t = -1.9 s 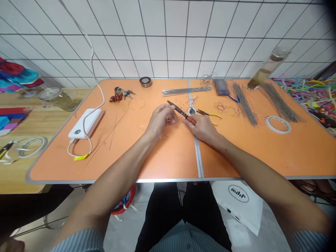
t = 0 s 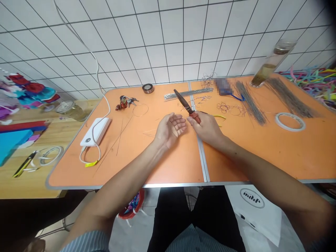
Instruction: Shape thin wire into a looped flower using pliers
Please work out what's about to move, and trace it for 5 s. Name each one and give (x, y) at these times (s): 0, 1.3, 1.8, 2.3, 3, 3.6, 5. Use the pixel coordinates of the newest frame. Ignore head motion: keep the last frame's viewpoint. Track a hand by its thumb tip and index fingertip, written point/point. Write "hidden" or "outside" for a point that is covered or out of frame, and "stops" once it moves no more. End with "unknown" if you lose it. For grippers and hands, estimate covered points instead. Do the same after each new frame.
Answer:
red-handled long-nose pliers: (193, 113) (186, 132) (186, 135) stops
yellow-handled small pliers: (218, 117) (218, 117) (210, 117) (211, 114) (195, 127) (188, 117) (192, 120)
looped thin wire flower: (192, 104) (168, 95) (173, 99) (177, 100) (189, 106) (180, 103) (186, 107)
left hand: (175, 113)/(181, 117) (166, 105)/(165, 104) (168, 108)/(169, 108) (169, 109)/(170, 108) (185, 117)/(185, 118) (174, 111)/(172, 112) (179, 116)/(177, 117)
right hand: (188, 118)/(189, 120) (189, 137)/(192, 133) (208, 119)/(210, 118) (216, 115)/(216, 115) (193, 121)/(190, 126) (188, 119)/(194, 128) (192, 120)/(194, 122)

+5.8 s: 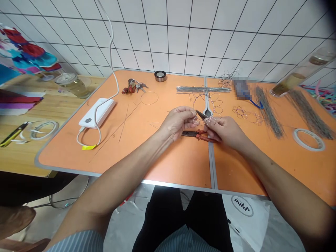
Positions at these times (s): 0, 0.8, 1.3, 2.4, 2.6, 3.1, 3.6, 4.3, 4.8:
right hand: (203, 119)/(206, 132) (203, 121)/(206, 131) (206, 120)/(204, 126) (205, 122)/(207, 129) (204, 117)/(206, 134) (203, 118)/(207, 133) (205, 121)/(205, 126) (207, 121)/(209, 122) (202, 121)/(204, 133)

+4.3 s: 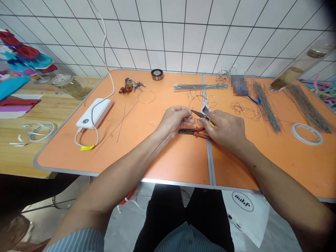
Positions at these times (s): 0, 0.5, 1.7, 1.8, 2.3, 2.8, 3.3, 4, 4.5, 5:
right hand: (204, 118)/(206, 119) (198, 118)/(201, 130) (200, 120)/(204, 125) unknown

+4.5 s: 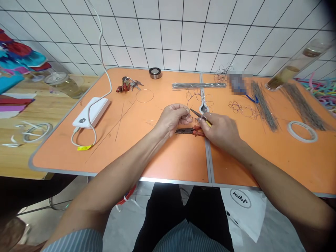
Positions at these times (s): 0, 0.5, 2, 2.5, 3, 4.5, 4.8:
right hand: (198, 118)/(200, 127) (199, 117)/(201, 127) (196, 121)/(200, 129) (194, 121)/(199, 128) (194, 122)/(198, 129) (208, 121)/(207, 122) (211, 118)/(210, 122)

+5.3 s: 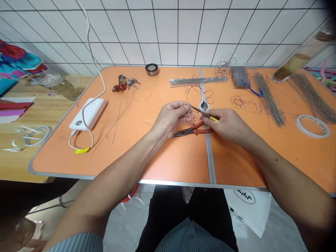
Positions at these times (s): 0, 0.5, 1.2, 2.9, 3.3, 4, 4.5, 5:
looped thin wire flower: (199, 95) (200, 95) (200, 95) (200, 104) (202, 111) (201, 112) (199, 112) (198, 110)
left hand: (192, 105)/(190, 107) (192, 107)/(189, 105) (191, 108)/(190, 104) (187, 108)/(188, 107) (192, 105)/(190, 108) (197, 103)/(193, 109) (198, 106)/(194, 110) (201, 115)/(196, 109)
right hand: (203, 118)/(199, 123) (201, 118)/(199, 124) (193, 121)/(200, 125) unknown

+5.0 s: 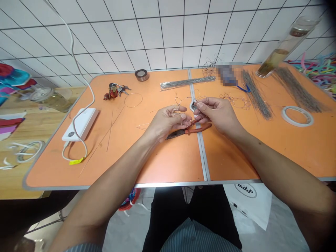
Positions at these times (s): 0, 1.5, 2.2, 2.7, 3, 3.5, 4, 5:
left hand: (189, 115)/(185, 110) (186, 114)/(184, 111) (187, 116)/(185, 112) (187, 114)/(184, 110) (188, 115)/(184, 111) (183, 108)/(181, 107) (180, 103)/(178, 108) (179, 102)/(177, 105)
right hand: (193, 102)/(195, 108) (192, 105)/(191, 105) (191, 105)/(192, 108) (191, 108)/(191, 107) (192, 106)/(192, 107) (191, 109)/(190, 109) (187, 112)/(189, 112) (190, 108)/(190, 108)

